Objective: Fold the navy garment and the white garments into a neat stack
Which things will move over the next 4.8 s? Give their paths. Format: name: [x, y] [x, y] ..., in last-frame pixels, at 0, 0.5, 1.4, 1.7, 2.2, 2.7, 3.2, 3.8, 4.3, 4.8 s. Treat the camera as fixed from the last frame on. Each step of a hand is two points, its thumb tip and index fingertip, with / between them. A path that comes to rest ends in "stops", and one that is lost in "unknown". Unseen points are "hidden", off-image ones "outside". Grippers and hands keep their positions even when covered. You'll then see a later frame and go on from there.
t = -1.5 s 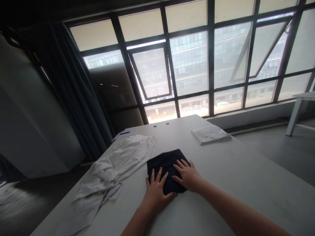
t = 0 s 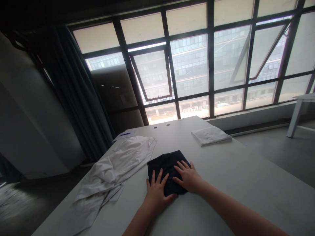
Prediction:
navy folded garment: [168, 170] [168, 170] [168, 170] [168, 170] [173, 174] [179, 187] stops

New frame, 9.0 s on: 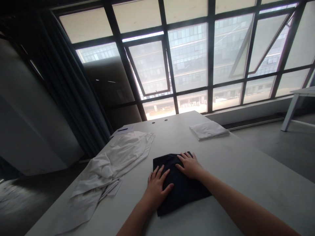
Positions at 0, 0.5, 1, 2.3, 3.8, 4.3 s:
navy folded garment: [178, 182] [178, 182] [178, 182] [177, 187] [175, 168] [176, 164]

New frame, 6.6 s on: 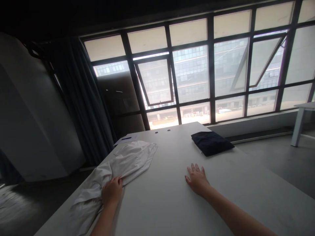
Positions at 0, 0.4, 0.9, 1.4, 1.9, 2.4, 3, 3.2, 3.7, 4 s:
crumpled white shirt: [116, 175] [120, 173] [133, 179] stops
left hand: [121, 178]/[122, 176] [134, 159]/[134, 164] [182, 196]/[182, 193] [181, 196]/[183, 193] [182, 199]/[182, 195] stops
right hand: [187, 176]/[188, 167] [185, 174]/[186, 160] [183, 177]/[179, 175] stops

